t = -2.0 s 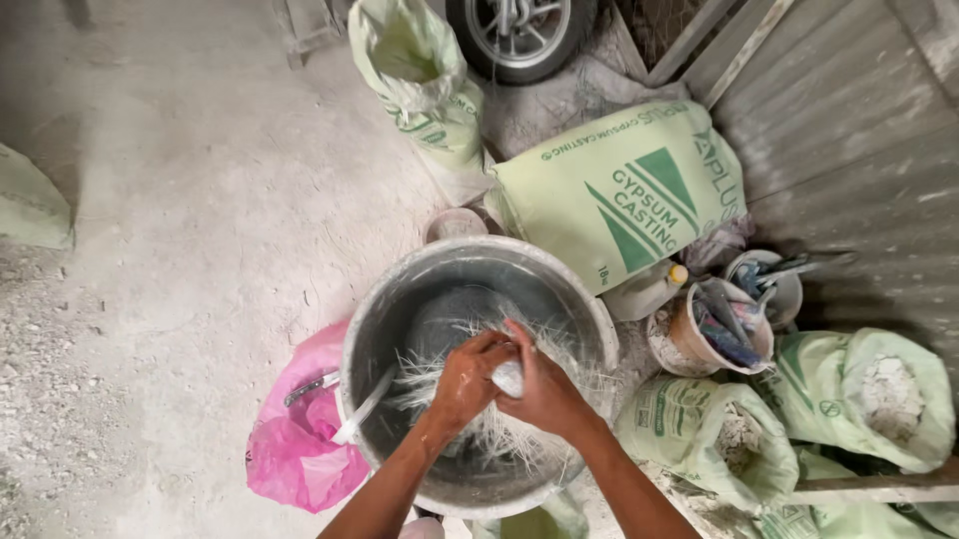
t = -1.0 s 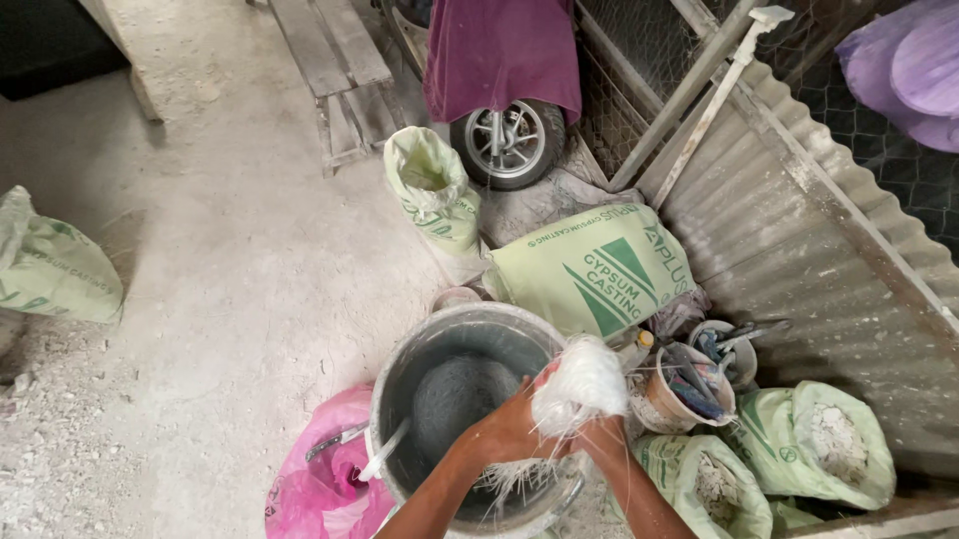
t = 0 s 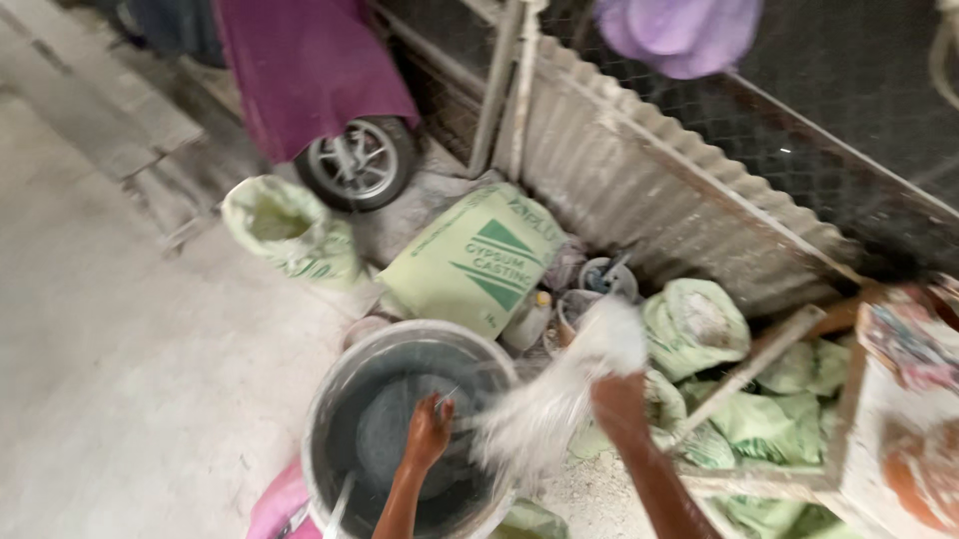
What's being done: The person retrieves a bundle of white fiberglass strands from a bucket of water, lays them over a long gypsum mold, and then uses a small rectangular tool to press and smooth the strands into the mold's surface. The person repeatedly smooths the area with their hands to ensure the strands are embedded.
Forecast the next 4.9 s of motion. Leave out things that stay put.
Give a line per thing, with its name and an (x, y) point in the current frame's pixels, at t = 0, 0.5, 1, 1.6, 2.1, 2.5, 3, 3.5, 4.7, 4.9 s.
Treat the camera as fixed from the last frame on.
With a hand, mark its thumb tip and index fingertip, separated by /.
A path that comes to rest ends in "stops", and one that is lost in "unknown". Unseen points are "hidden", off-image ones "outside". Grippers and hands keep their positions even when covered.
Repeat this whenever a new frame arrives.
bundle of white fiberglass strands: (577, 377) outside outside outside outside outside outside outside outside outside
left hand: (453, 399)/(439, 395) outside outside outside outside outside outside outside outside outside
right hand: (593, 359)/(590, 348) outside outside outside outside outside outside outside outside outside

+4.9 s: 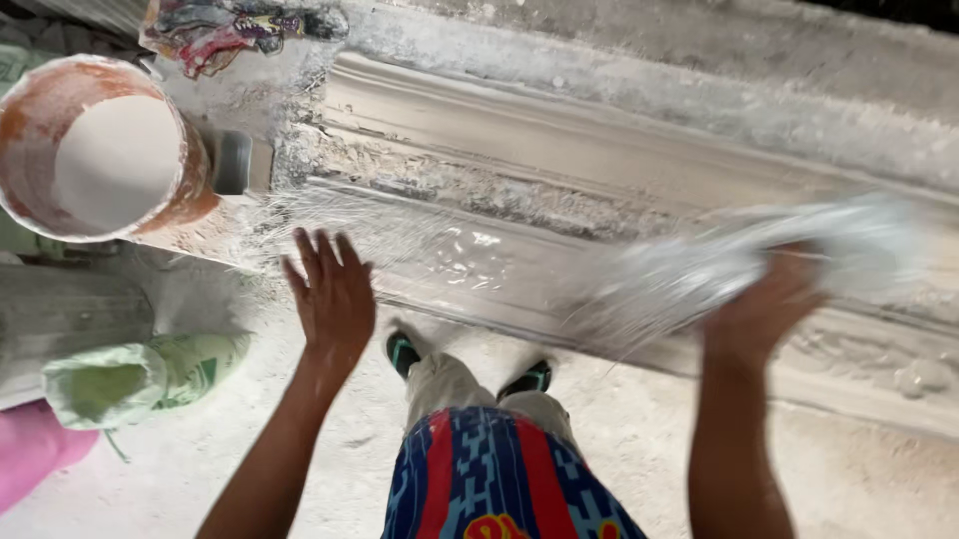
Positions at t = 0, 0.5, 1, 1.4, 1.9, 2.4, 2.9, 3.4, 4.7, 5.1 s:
bundle of white fiberglass strands: (764, 252) (837, 232) (837, 291) (776, 296) (663, 284) (703, 316) (896, 315) outside (941, 372) outside
left hand: (389, 267)/(365, 243) (453, 268)/(446, 272) (480, 268)/(472, 268) (428, 267)/(418, 271) (517, 318)/(523, 328) (565, 331)/(570, 307) (593, 319)/(569, 298) (589, 320)/(563, 310) (715, 373)/(717, 345) (700, 348)/(681, 339)
right hand: (800, 243)/(781, 222) (908, 235)/(887, 208) (888, 278)/(878, 262) (803, 291)/(817, 281) (687, 302)/(696, 268) (754, 327)/(768, 285) (932, 325)/(901, 296) outside outside outside

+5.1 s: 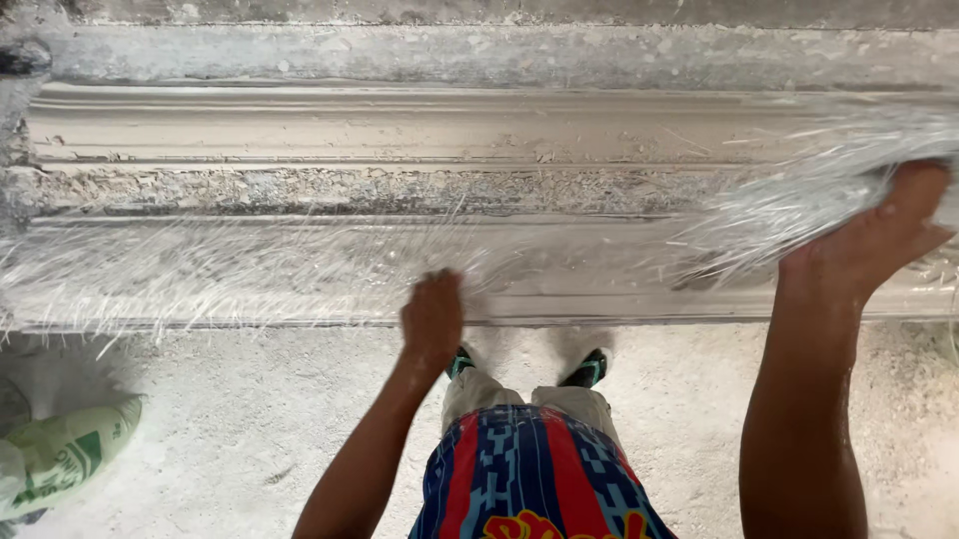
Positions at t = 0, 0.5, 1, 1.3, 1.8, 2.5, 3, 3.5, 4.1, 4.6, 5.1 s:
bundle of white fiberglass strands: (854, 180) (884, 158) (796, 216) (933, 178) outside (942, 237) outside outside outside outside outside
left hand: (460, 277)/(451, 275) (549, 279)/(549, 282) (657, 303)/(654, 309) (554, 284)/(528, 276) (586, 294)/(570, 281) (679, 302)/(647, 280) (692, 286)/(654, 285) (757, 280)/(747, 290) (776, 297)/(754, 297) (840, 307)/(834, 310) (901, 327)/(892, 325)
right hand: (925, 205)/(900, 170) (919, 174)/(895, 152) (792, 216)/(797, 199) outside/(950, 168) outside outside/(955, 225) outside outside outside outside outside

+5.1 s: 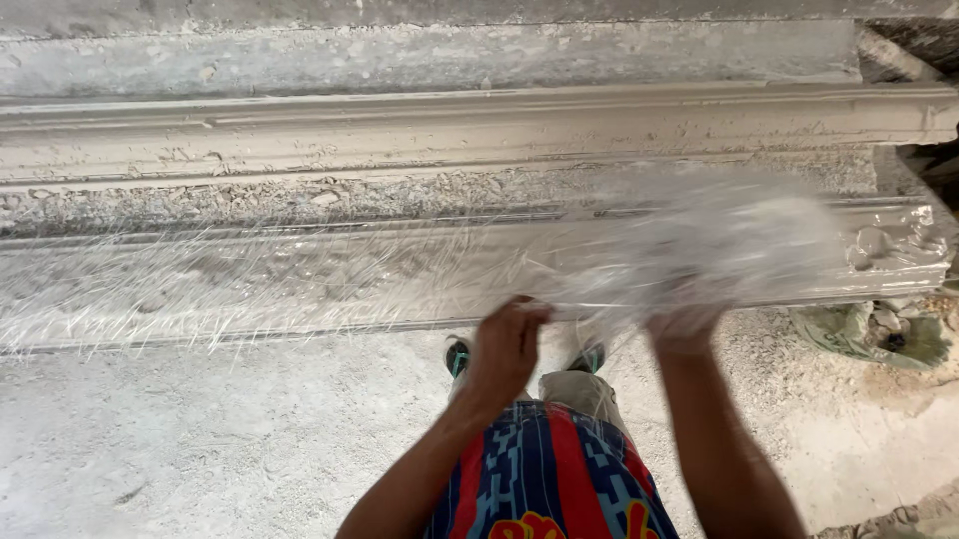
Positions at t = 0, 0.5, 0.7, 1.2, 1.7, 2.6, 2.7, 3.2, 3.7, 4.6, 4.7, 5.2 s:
bundle of white fiberglass strands: (697, 255) (719, 233) (942, 135) (870, 189) (812, 239) outside outside outside outside outside outside outside
left hand: (544, 319)/(549, 316) (651, 312)/(648, 297) (557, 292)/(553, 294) (645, 286)/(645, 284) (691, 308)/(696, 307) (698, 276)/(663, 277) (785, 279)/(756, 275) (712, 275)/(670, 268) (732, 275)/(703, 281) (908, 298)/(880, 286) (914, 296)/(894, 311) (932, 274)/(886, 261)
right hand: (720, 244)/(694, 233) (738, 237)/(714, 231) outside/(911, 124) (881, 186)/(836, 179) (847, 241)/(804, 233) outside outside outside outside outside outside outside

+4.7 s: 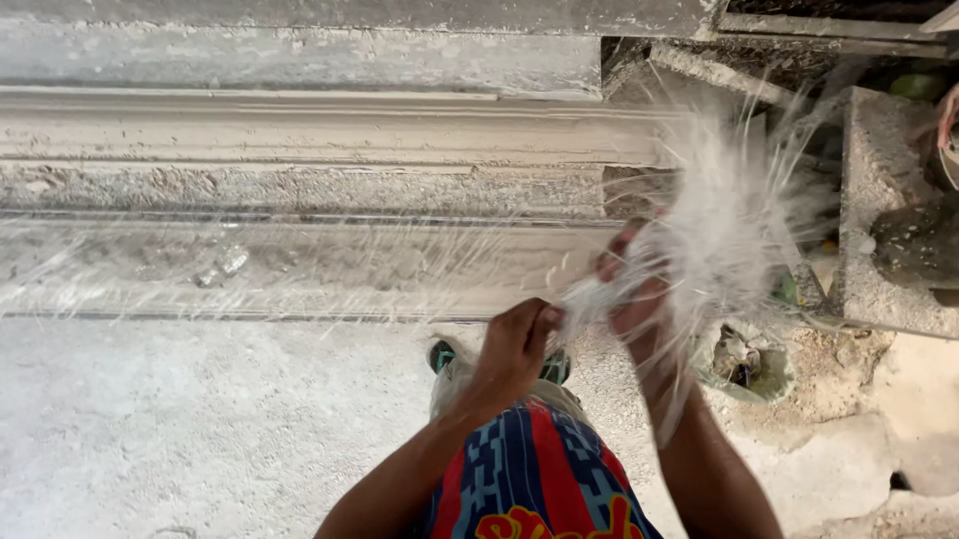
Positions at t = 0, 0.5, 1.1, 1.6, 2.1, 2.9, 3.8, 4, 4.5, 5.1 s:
bundle of white fiberglass strands: (682, 247) (788, 221) (856, 214) outside outside outside (938, 256) (896, 265) (787, 267) outside
left hand: (552, 314)/(551, 329) (574, 293)/(553, 277) (586, 284)/(566, 264) (541, 286)/(527, 294) (626, 271)/(616, 277) (569, 238)/(568, 237) (567, 280)/(566, 273) (560, 284)/(573, 279) (661, 317)/(660, 305) (575, 308)/(562, 308)
right hand: (661, 233)/(639, 236) (781, 212)/(748, 194) (860, 209)/(803, 205) outside outside outside (930, 247)/(905, 243) (892, 253)/(862, 241) (777, 277)/(752, 264) outside

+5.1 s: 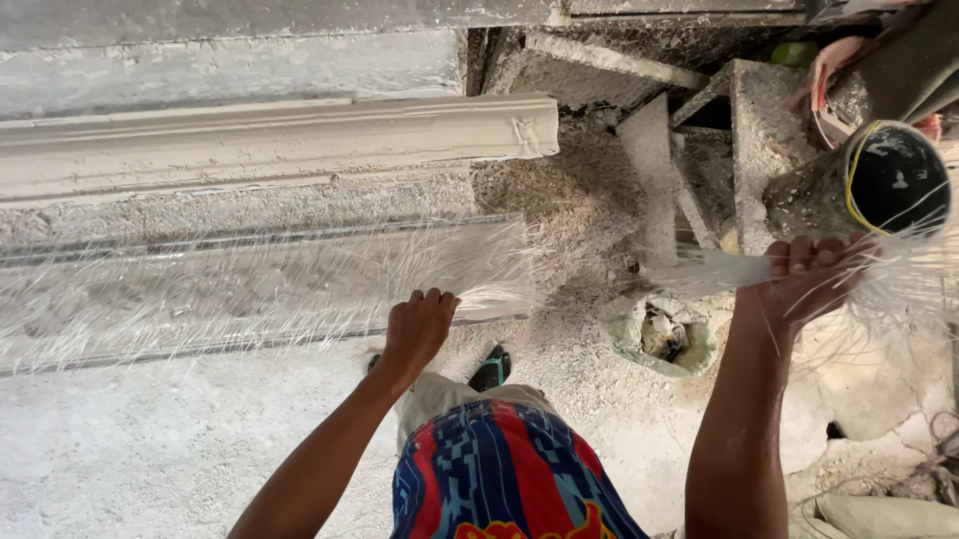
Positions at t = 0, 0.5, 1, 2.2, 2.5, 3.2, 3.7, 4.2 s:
bundle of white fiberglass strands: (832, 266) (707, 242) (541, 211) (144, 269) (152, 156) outside outside outside
left hand: (456, 307)/(446, 308) (416, 299)/(413, 286) (413, 322)/(421, 315) (78, 361)/(96, 335) outside outside outside outside
right hand: (874, 252)/(850, 233) (720, 212)/(693, 221) (551, 188)/(526, 171) (146, 228)/(140, 222) (128, 109)/(104, 83) outside outside outside

